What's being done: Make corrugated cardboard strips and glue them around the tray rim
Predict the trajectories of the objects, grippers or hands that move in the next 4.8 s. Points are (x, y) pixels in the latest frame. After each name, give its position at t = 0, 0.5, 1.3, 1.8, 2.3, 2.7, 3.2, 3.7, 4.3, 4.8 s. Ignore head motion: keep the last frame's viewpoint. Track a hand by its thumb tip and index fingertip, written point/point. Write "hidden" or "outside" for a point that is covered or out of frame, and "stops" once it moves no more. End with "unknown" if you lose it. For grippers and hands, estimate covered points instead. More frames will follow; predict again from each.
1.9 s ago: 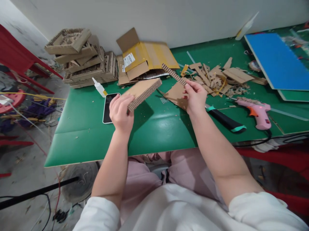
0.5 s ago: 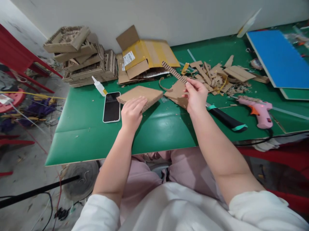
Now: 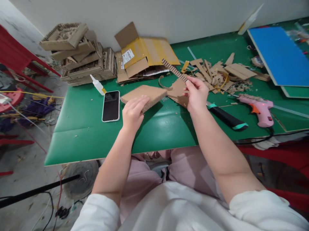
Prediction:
square cardboard tray: (144, 97) (135, 83) (141, 93) (113, 79) (76, 80) (99, 89) (143, 113) (153, 121) (148, 118) (151, 116)
corrugated cardboard strip: (175, 71) (175, 71) (174, 70) (176, 66) (130, 100) (148, 67) (153, 68) (159, 63) (164, 60) (161, 63)
left hand: (138, 104)/(149, 97) (125, 99)/(130, 89) (128, 99)/(133, 89) (109, 93)/(100, 88) (73, 95)/(76, 93) (87, 98)/(82, 95) (130, 104)/(126, 94) (137, 110)/(139, 109) (130, 113)/(132, 110) (133, 119)/(135, 106)
right hand: (186, 79)/(186, 77) (186, 79)/(186, 77) (186, 79)/(185, 77) (184, 79)/(184, 79) (137, 111)/(139, 112) (148, 84)/(150, 86) (163, 81)/(164, 81) (162, 83)/(164, 84) (163, 84)/(164, 85) (163, 85)/(163, 86)

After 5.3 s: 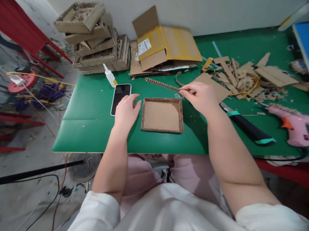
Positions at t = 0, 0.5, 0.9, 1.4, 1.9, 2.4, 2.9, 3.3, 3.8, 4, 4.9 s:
square cardboard tray: (162, 115) (162, 120) (166, 120) (165, 116) (161, 111) (162, 116) stops
corrugated cardboard strip: (163, 85) (175, 67) (177, 62) (174, 66) (160, 94) (156, 96) (159, 95) (158, 100) (155, 82) (158, 79) (159, 96)
left hand: (141, 102)/(140, 96) (141, 113)/(143, 99) (150, 112)/(150, 106) (147, 103)/(145, 95) (142, 112)/(138, 98) (139, 100)/(139, 95) (143, 107)/(144, 94) (142, 105)/(144, 97) (147, 92)/(148, 86) (157, 96)/(158, 92) (147, 102)/(148, 94)
right hand: (181, 91)/(179, 93) (189, 82)/(186, 83) (192, 80)/(188, 80) (189, 82)/(186, 83) (178, 95)/(178, 96) (171, 92)/(170, 95) (176, 90)/(175, 92) (174, 96)/(174, 97) (165, 99)/(165, 98) (160, 102)/(161, 101) (172, 92)/(173, 91)

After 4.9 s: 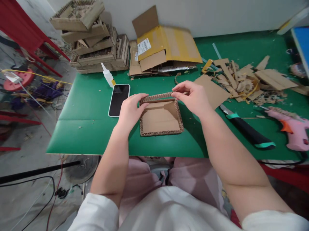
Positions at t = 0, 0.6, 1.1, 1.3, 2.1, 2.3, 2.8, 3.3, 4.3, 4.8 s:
left hand: (146, 103)/(147, 94) (145, 99)/(148, 95) (142, 101)/(144, 99) (141, 101)/(144, 99) (132, 103)/(143, 100) (133, 103)/(144, 100) (138, 103)/(146, 101) (142, 103)/(148, 102) (164, 117)/(158, 100) (153, 107)/(153, 105)
right hand: (171, 94)/(172, 92) (172, 88)/(173, 91) (172, 99)/(170, 100) (172, 99)/(170, 101) (172, 99)/(170, 101) (172, 99)/(170, 101) (172, 97)/(169, 98) (173, 98)/(170, 100) (182, 94)/(172, 97) (182, 94)/(172, 96)

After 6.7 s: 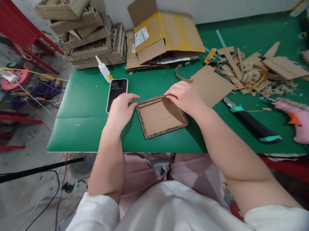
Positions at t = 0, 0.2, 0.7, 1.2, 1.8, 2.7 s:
corrugated cardboard strip: (152, 100) (152, 99) (153, 99) (155, 99) (158, 98) (159, 98)
left hand: (134, 103)/(139, 99) (136, 108)/(143, 101) (136, 105)/(143, 101) (138, 106)/(141, 107) (162, 114)/(153, 96) (165, 116)/(156, 97)
right hand: (166, 95)/(163, 98) (167, 95)/(164, 98) (167, 94)/(164, 97) (171, 94)/(167, 95) (180, 89)/(170, 92) (177, 96)/(166, 95)

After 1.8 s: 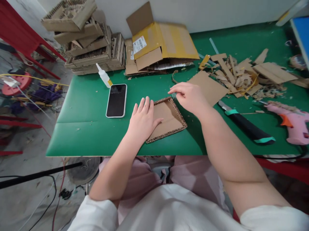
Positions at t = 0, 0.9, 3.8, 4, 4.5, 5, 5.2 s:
square cardboard tray: (163, 120) (163, 120) (163, 129) (155, 126) (167, 126) stops
corrugated cardboard strip: (156, 102) (157, 102) (157, 107) (155, 106) (164, 105) (153, 86) (153, 99)
left hand: (160, 118)/(152, 101) (163, 119)/(154, 101) (152, 111)/(150, 111) (149, 108)/(148, 107) (158, 107)/(157, 107) (150, 96)/(153, 96) (161, 104)/(161, 105)
right hand: (177, 94)/(167, 96) (174, 100)/(163, 99) (175, 197)/(170, 193) (205, 147)/(194, 149) (193, 101)/(184, 99) (201, 91)/(190, 91) (191, 101)/(184, 98)

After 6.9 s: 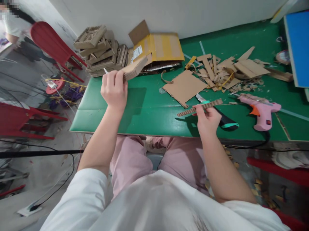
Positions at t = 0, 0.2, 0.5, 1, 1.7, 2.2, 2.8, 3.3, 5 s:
square cardboard tray: (134, 69) (140, 90) (139, 90) (141, 91) (149, 112) (150, 114) (150, 114) (150, 114) (164, 97)
corrugated cardboard strip: (199, 108) (200, 108) (199, 108) (198, 107) (198, 101) (190, 114) (179, 123) (114, 110) (171, 77)
pink hot glue gun: (262, 110) (262, 110) (262, 110) (262, 110) (262, 110) (262, 110) (262, 110) (262, 110) (304, 93)
left hand: (126, 80)/(126, 74) (136, 91)/(137, 93) (135, 92)/(137, 96) (135, 91)/(137, 94) (139, 109)/(133, 102) (178, 125)/(183, 125) (174, 129)/(171, 119) (120, 110)/(124, 109) (176, 84)/(170, 70)
right hand: (197, 104)/(194, 107) (198, 104)/(193, 107) (198, 104)/(194, 106) (195, 104)/(193, 107) (192, 102)/(199, 107) (183, 117)/(181, 118) (197, 121)/(197, 119) (276, 121)/(272, 127) (292, 105)/outside

